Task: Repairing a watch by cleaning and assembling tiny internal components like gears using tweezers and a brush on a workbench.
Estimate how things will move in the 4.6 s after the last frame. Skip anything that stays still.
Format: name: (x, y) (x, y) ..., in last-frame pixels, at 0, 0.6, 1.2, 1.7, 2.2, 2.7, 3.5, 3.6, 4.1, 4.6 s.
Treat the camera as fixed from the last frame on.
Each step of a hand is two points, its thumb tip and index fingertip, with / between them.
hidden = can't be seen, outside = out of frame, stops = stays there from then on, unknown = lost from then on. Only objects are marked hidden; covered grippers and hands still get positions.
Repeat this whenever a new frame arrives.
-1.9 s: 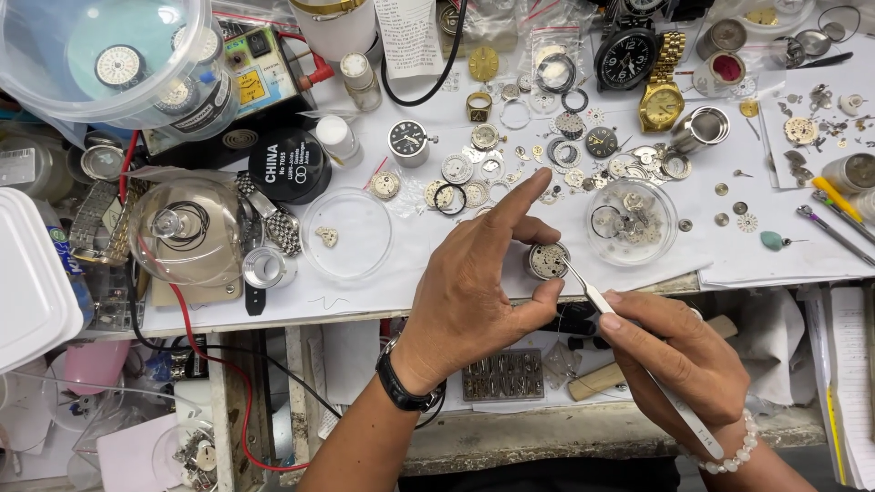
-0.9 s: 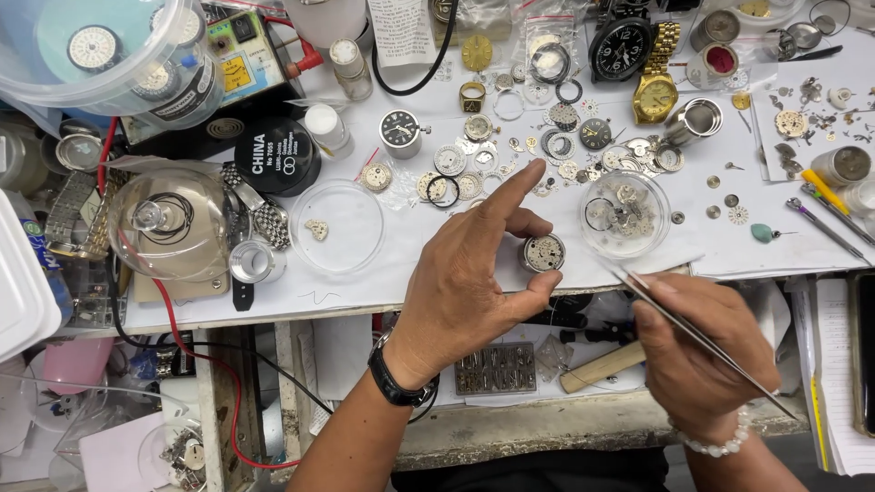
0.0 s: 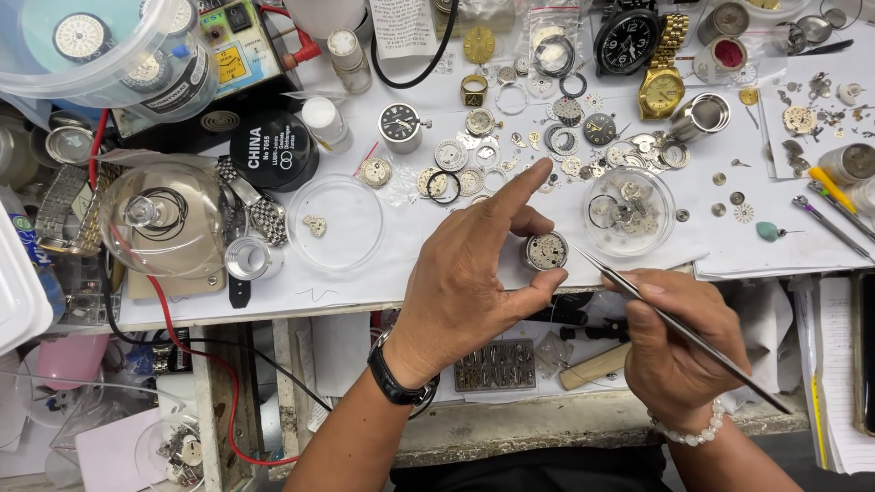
steel tweezers: (684, 332) (707, 332) (685, 326) (672, 333) (681, 333) (764, 309) (664, 321) (666, 321) (667, 321) (769, 299)
left hand: (558, 269)/(540, 172) (548, 277)/(544, 168) (538, 265)/(527, 152) (540, 265)/(530, 156) (538, 263)/(531, 156) (547, 276)/(544, 166) (558, 266)/(533, 164) (554, 265)/(533, 164) (554, 264)/(536, 163) (557, 271)/(536, 166)
right hand: (636, 300)/(644, 289) (639, 307)/(652, 291) (619, 308)/(623, 293) (611, 309)/(613, 300) (618, 307)/(622, 299) (694, 271)/(713, 261) (605, 297)/(615, 283) (604, 297)/(613, 282) (607, 293)/(613, 280) (716, 263)/(730, 259)

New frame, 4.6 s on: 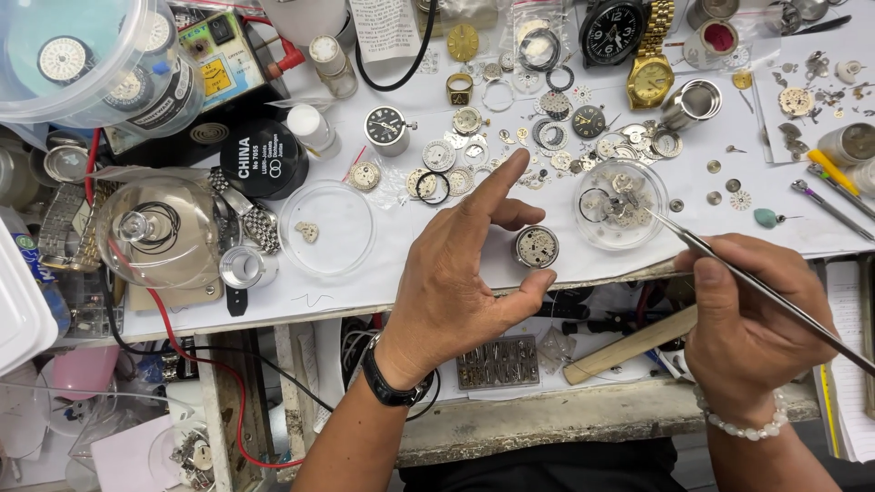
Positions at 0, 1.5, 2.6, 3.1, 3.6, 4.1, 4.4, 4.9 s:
steel tweezers: (763, 290) (626, 358) (694, 382) (670, 371) (616, 315) (688, 341) (702, 372) (667, 339)
round watch movement plate: (536, 246) (536, 244) (591, 348) (618, 356) (580, 282) (543, 257) (543, 257) (553, 251)
cylindrical metal movement holder: (535, 250) (535, 250) (535, 250) (535, 250) (485, 245) (442, 243) stops
left hand: (545, 270)/(515, 166) (557, 272)/(516, 166) (571, 349)/(565, 323) (585, 351)/(579, 329) (507, 259)/(486, 190) (531, 309)/(505, 246) (533, 267)/(532, 206) (540, 260)/(544, 203)
right hand: (708, 255)/(722, 250) (589, 317)/(586, 312) (634, 362)/(661, 330) (598, 368)/(642, 344) (563, 298)/(576, 265) (620, 294)/(650, 251) (649, 325)/(655, 301) (607, 297)/(611, 291)

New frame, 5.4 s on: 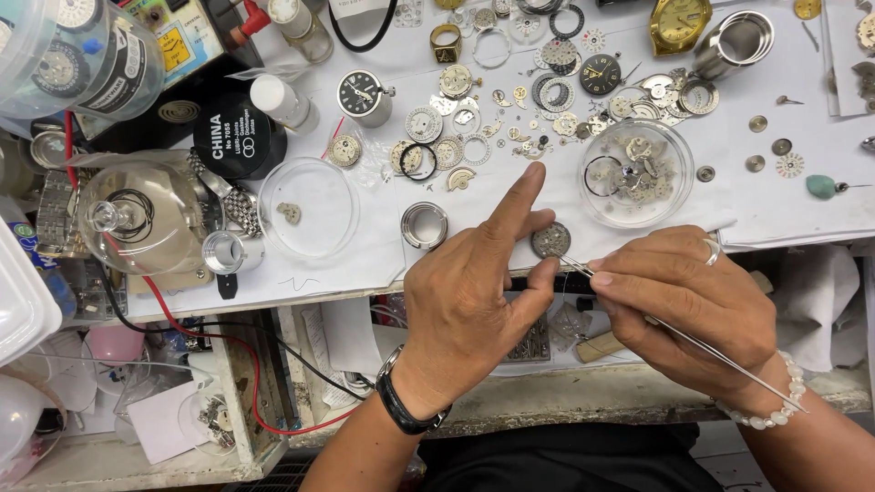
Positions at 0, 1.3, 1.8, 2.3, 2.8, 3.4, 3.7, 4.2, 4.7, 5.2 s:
steel tweezers: (681, 333) (679, 335) (671, 325) (673, 323) (680, 325) (685, 322) (699, 344) (647, 358) (662, 363) (792, 286)
round watch movement plate: (550, 241) (548, 243) (552, 247) (550, 249) (550, 248) (553, 248) (553, 248) (553, 248) (564, 247) (646, 180)
left hand: (546, 248)/(531, 179) (555, 252)/(514, 170) (559, 255)/(509, 167) (548, 266)/(493, 155) (548, 266)/(485, 149) (551, 269)/(485, 153) (559, 271)/(484, 157) (556, 270)/(488, 161) (563, 276)/(487, 176) (567, 271)/(507, 186)
right hand: (600, 287)/(598, 280) (598, 291)/(586, 278) (599, 287)/(587, 274) (602, 283)/(589, 273) (602, 283)/(592, 273) (612, 282)/(609, 269) (630, 293)/(639, 283) (604, 315)/(599, 307) (621, 312)/(614, 309) (715, 242)/(733, 227)

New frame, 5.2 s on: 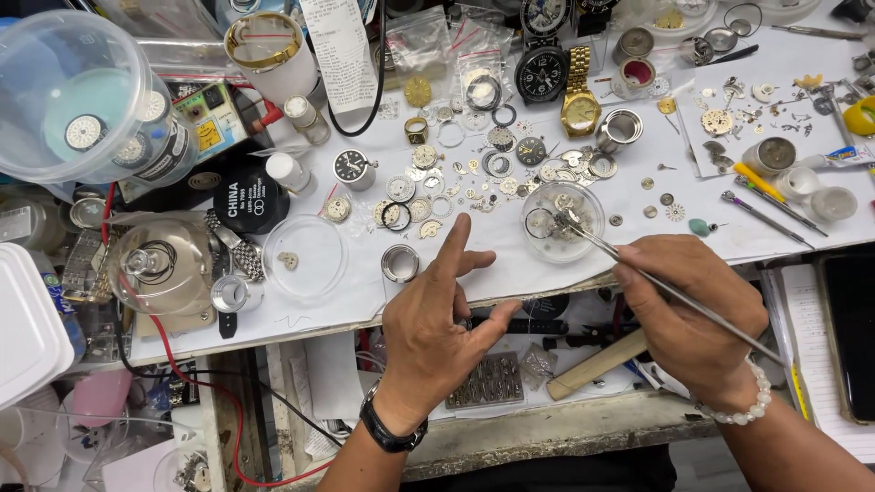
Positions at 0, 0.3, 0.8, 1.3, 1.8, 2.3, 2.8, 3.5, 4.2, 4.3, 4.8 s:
steel tweezers: (673, 292) (699, 280) (666, 318) (665, 316) (679, 290) (714, 284) (596, 224) (599, 248) (698, 277) (692, 275) (686, 260)
round watch movement plate: (567, 223) (572, 224) (564, 230) (557, 238) (545, 244) (545, 244) (545, 244) (545, 244) (545, 244) (545, 244) (540, 239)
clear round dish of watch parts: (563, 221) (563, 221) (563, 221) (563, 221) (563, 221) (563, 221) (558, 222) (552, 237) stops
left hand: (515, 296)/(459, 225) (515, 294)/(461, 227) (514, 288)/(470, 234) (514, 287)/(475, 239) (516, 289)/(478, 239) (519, 299)/(479, 249) (475, 306)/(417, 263) (446, 310)/(394, 272) (459, 300)/(427, 276) stops
right hand: (619, 265)/(626, 252) (629, 247)/(651, 240) (611, 266)/(629, 273) (608, 274)/(628, 274) (630, 266)/(635, 235) (647, 259)/(660, 229) (541, 278)/(566, 200) (523, 280)/(581, 206) (627, 267)/(636, 252) (624, 266)/(634, 252) (618, 251)/(623, 268)

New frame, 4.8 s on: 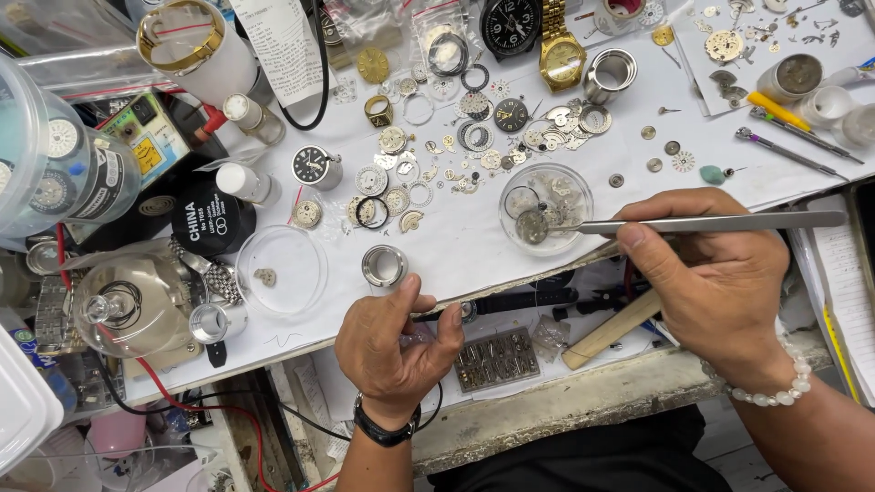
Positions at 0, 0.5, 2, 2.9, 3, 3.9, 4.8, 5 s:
steel tweezers: (703, 224) (718, 230) (700, 271) (695, 375) (672, 407) (573, 416) (591, 407) (598, 416)
white cloth: (769, 278) (769, 278) (769, 278) (769, 278) (769, 278) (763, 270) (733, 245) (737, 287)
left hand: (452, 302)/(411, 287) (451, 304)/(410, 288) (451, 304)/(410, 289) (473, 334)/(426, 302) (507, 363)/(464, 344) (594, 410)/(594, 393) (615, 403)/(616, 384) (609, 418)/(615, 396)
right hand: (623, 223)/(630, 241) (639, 227)/(646, 219) (627, 256)/(636, 237) (633, 340)/(651, 320) (614, 381)/(633, 364) (764, 292)/(755, 265) (723, 274)/(714, 262) (747, 279)/(764, 256)

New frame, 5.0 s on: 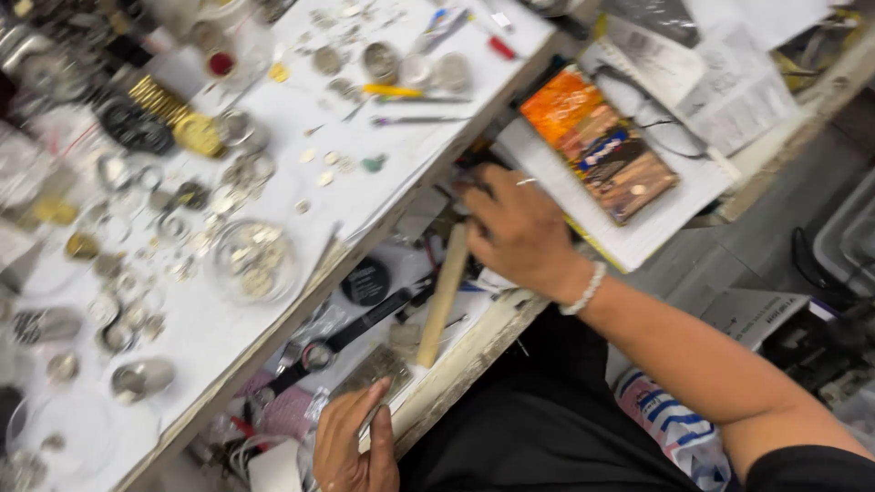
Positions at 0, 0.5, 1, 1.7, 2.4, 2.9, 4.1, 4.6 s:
steel tweezers: (370, 414) outside (304, 420) (312, 434) (320, 447) (294, 415) (304, 406) (299, 401)
clear rectangular compartment box: (369, 377) (369, 377) (369, 377) (369, 377) (363, 422) (418, 341) outside outside
flat wooden stick: (443, 294) (443, 294) (441, 305) (416, 304) (384, 302) stops
left hand: (384, 409)/(383, 388) outside/(224, 491) (295, 435)/(295, 423) (347, 435)/(333, 404) (348, 465)/(304, 412) (324, 417)/(297, 381) (330, 406)/(306, 377) (323, 409)/(298, 376)
right hand: (474, 223)/(467, 201) (442, 265)/(438, 270) (453, 284)/(457, 279) unknown

